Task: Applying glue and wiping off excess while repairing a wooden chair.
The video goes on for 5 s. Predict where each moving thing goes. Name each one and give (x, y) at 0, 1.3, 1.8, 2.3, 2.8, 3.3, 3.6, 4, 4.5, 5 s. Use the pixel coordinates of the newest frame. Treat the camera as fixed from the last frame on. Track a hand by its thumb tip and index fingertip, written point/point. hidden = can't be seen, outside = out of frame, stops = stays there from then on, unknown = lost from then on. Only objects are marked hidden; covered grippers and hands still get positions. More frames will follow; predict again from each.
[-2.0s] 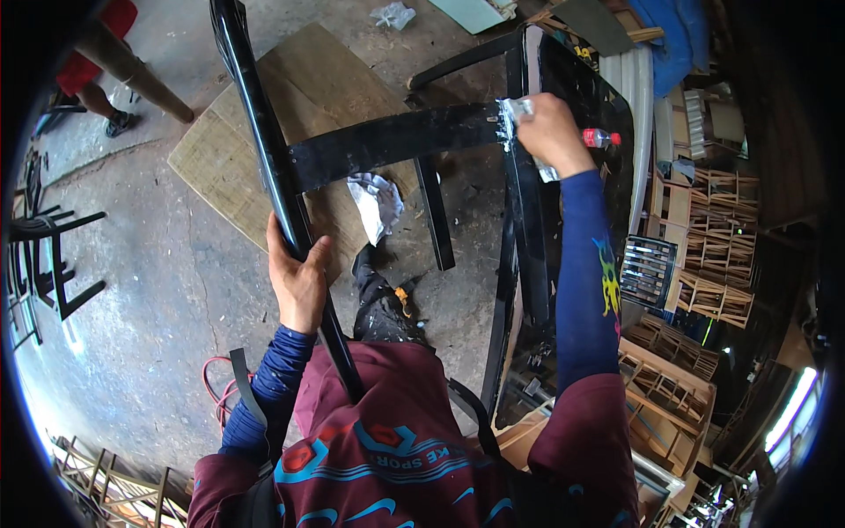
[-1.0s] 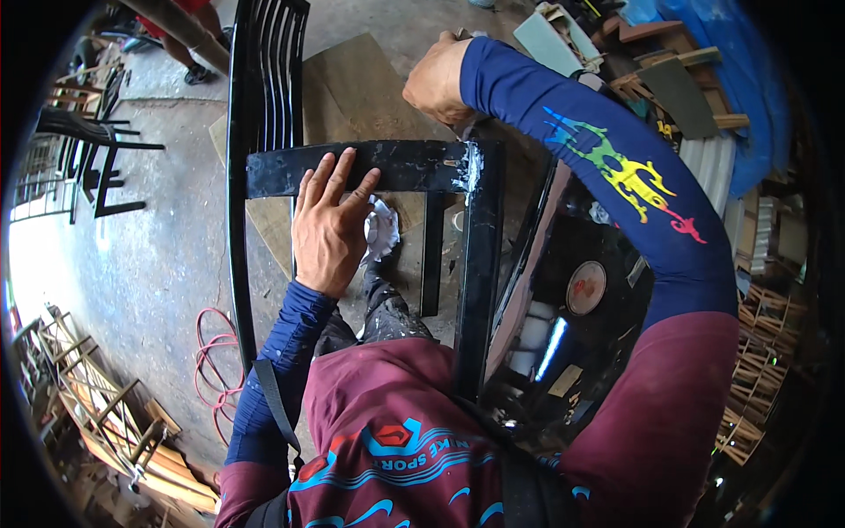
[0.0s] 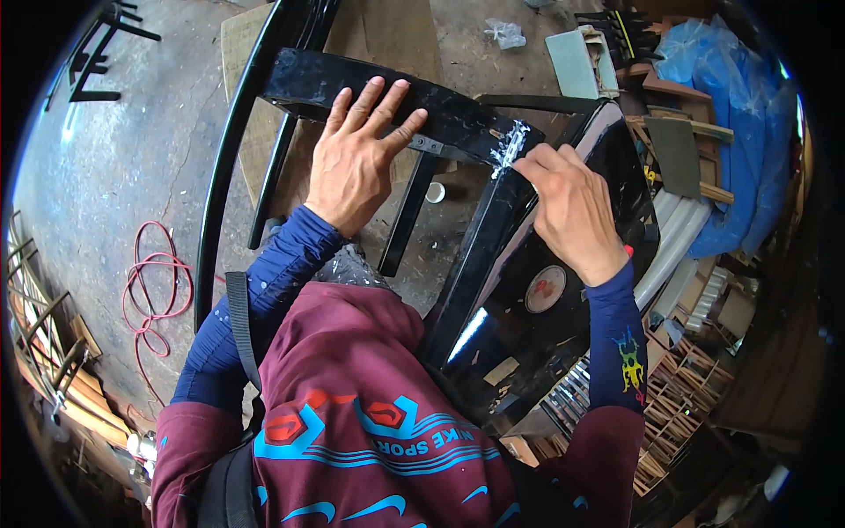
glue-smeared flat metal scraper: hidden hidden (522, 140) (530, 190) (542, 148) (453, 190) (396, 220) (328, 259) (305, 187) (305, 187)
white rag: (358, 167) (358, 167) (358, 167) (358, 167) (358, 167) (358, 167) (358, 167) (358, 167) (364, 150) (416, 174)
left hand: (388, 143)/(427, 109) (411, 123)/(416, 102) (427, 98)/(431, 92) (393, 122)/(421, 95) (369, 129)/(408, 108) (361, 122)/(401, 109) (361, 120)/(402, 109) (242, 93)/(260, 60) (133, 223)/(139, 199) (228, 165)/(217, 119)
right hand: (544, 195)/(532, 169) (488, 141)/(492, 138) (553, 131)/(546, 123) (536, 138)/(542, 137) (553, 147)/(540, 132) (541, 163)/(530, 145) (543, 161)/(532, 147) (343, 241)/(349, 227) (353, 156)/(375, 155) (424, 200)/(452, 174)

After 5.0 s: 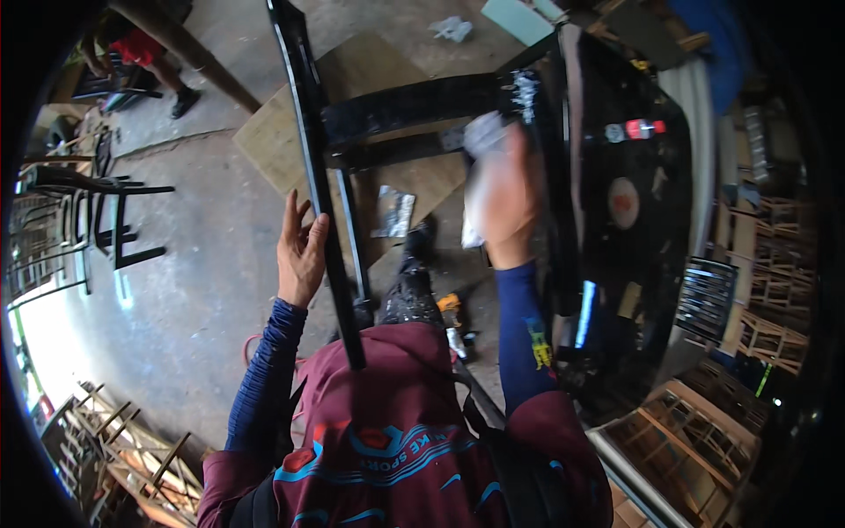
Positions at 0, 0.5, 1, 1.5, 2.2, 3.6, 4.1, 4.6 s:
white rag: (481, 152) (556, 122) (604, 160) (532, 94) (581, 146) (565, 127) (550, 109) (483, 163)
left hand: (327, 217)/(295, 191) (342, 214)/(303, 182) (351, 208)/(313, 172) (465, 117)/(458, 74) (468, 113)/(458, 72) (473, 114)/(465, 73) (460, 118)/(452, 75) (413, 118)/(419, 72)
right hand: (497, 167)/(506, 134) (540, 89)/(531, 72) (589, 119)/(574, 105) (558, 99)/(526, 83) (569, 114)/(568, 98) (553, 90)/(543, 78) (540, 69)/(533, 53) (518, 150)/(516, 141)

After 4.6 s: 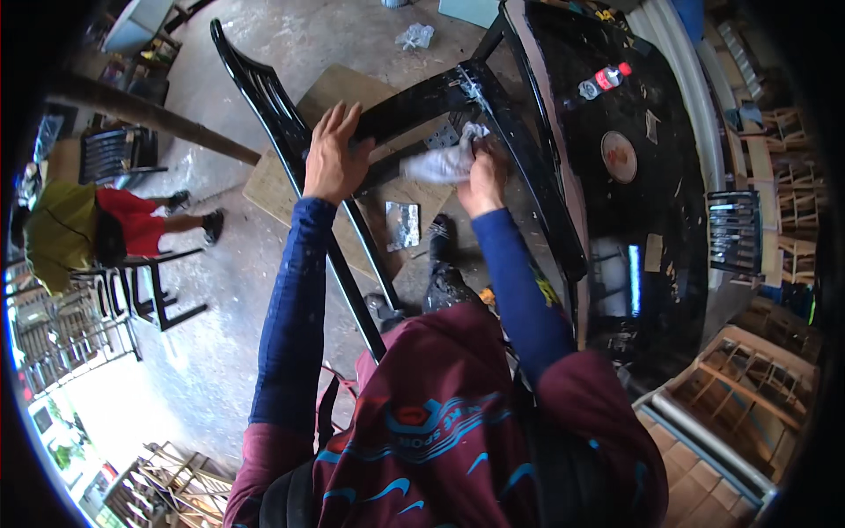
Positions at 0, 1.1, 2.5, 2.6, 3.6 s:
white rag: (446, 160) (418, 171) (466, 88) (533, 126) (353, 236)
left hand: (368, 144)/(358, 102) (328, 174)/(340, 122) (421, 130)/(402, 89) (420, 133)/(400, 93) (325, 255)/(302, 232)
right hand: (474, 138)/(469, 130) (454, 150)/(452, 138) (488, 98)/(472, 87) (496, 101)/(478, 98) (352, 221)/(354, 211)

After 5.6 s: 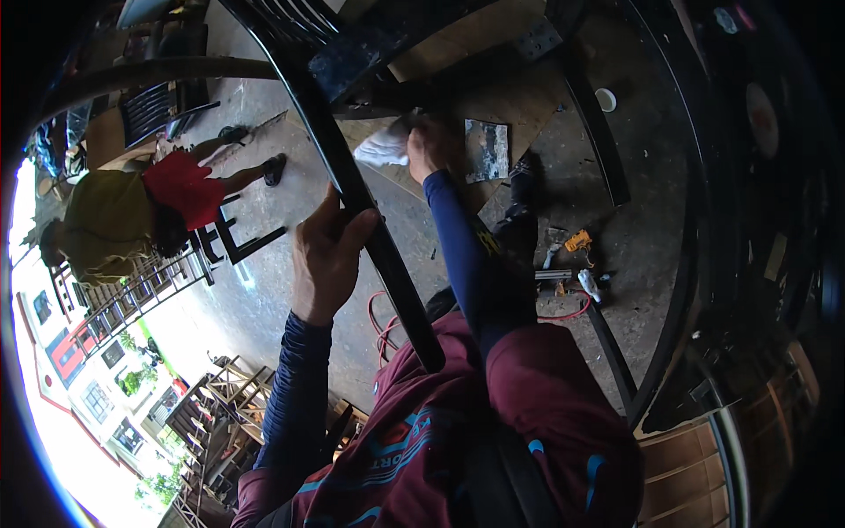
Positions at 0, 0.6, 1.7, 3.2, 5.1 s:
white rag: (385, 145) (617, 251) (630, 285) (542, 228) (542, 228)
yellow pneumatic nail gun: (554, 280) (554, 280) (554, 280) (547, 280) (554, 196)
white glue bottle: (589, 284) (589, 284) (589, 284) (589, 284) (615, 260)
left hand: (369, 210)/(358, 183) (434, 271)/(426, 250) (357, 242)/(362, 238) (405, 282)/(410, 272) (456, 224)/(456, 214)
right hand: (406, 132)/(408, 129) (638, 230)/(646, 230) (619, 277)/(626, 271) (543, 272)/(550, 285) (623, 230)/(630, 236)

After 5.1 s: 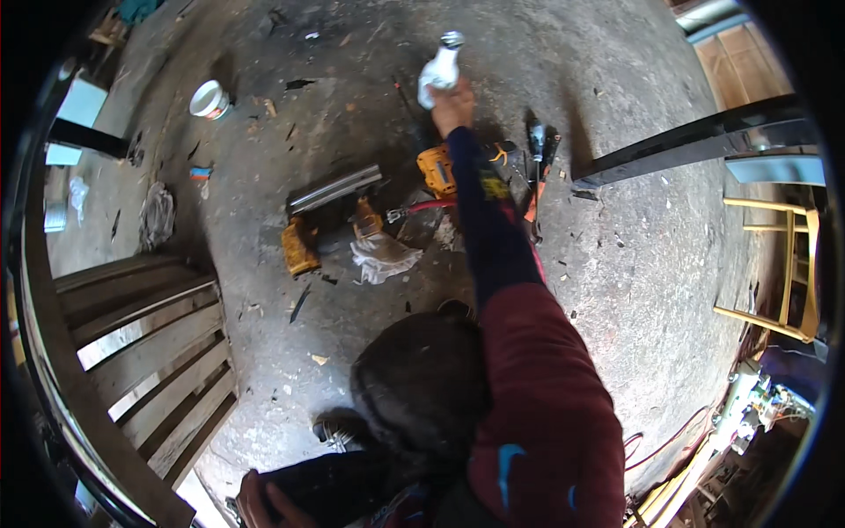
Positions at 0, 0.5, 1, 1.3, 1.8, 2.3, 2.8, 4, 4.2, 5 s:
white glue bottle: (440, 73) (461, 87) stops
small thin metal blade: (584, 195) (584, 195) (584, 195) (542, 165) hidden hidden hidden hidden hidden hidden
left hand: (270, 486)/(251, 474) (285, 496)/(268, 483) (298, 496)/(281, 488) (298, 507)/(275, 495) outside unknown
right hand: (426, 87)/(440, 76) (438, 121)/(449, 107) (510, 154)/(515, 142) (554, 150)/(548, 143) outside unknown

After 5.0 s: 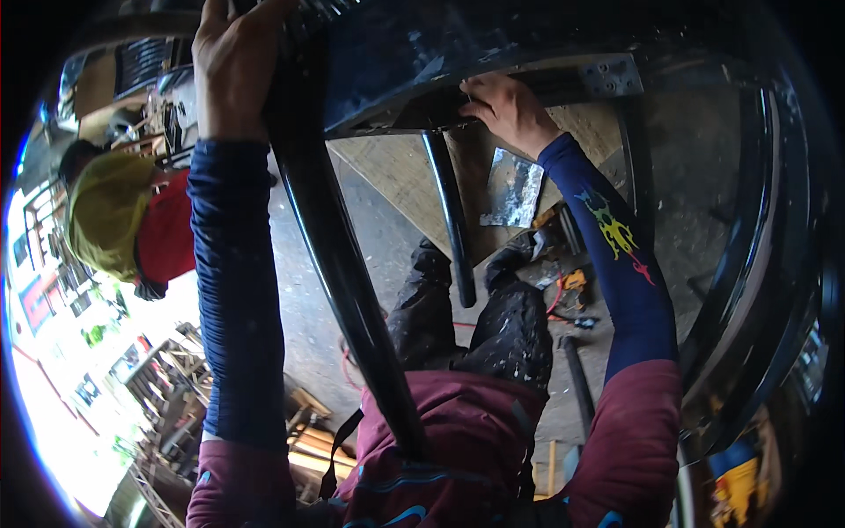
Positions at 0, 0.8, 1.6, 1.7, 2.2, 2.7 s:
left hand: (256, 6)/outside outside outside outside outside outside
right hand: (465, 102)/(475, 88) (477, 108)/(479, 109) (474, 102)/(482, 100) (460, 92)/(474, 101) (485, 83)/(498, 103) (480, 115)/(478, 92)

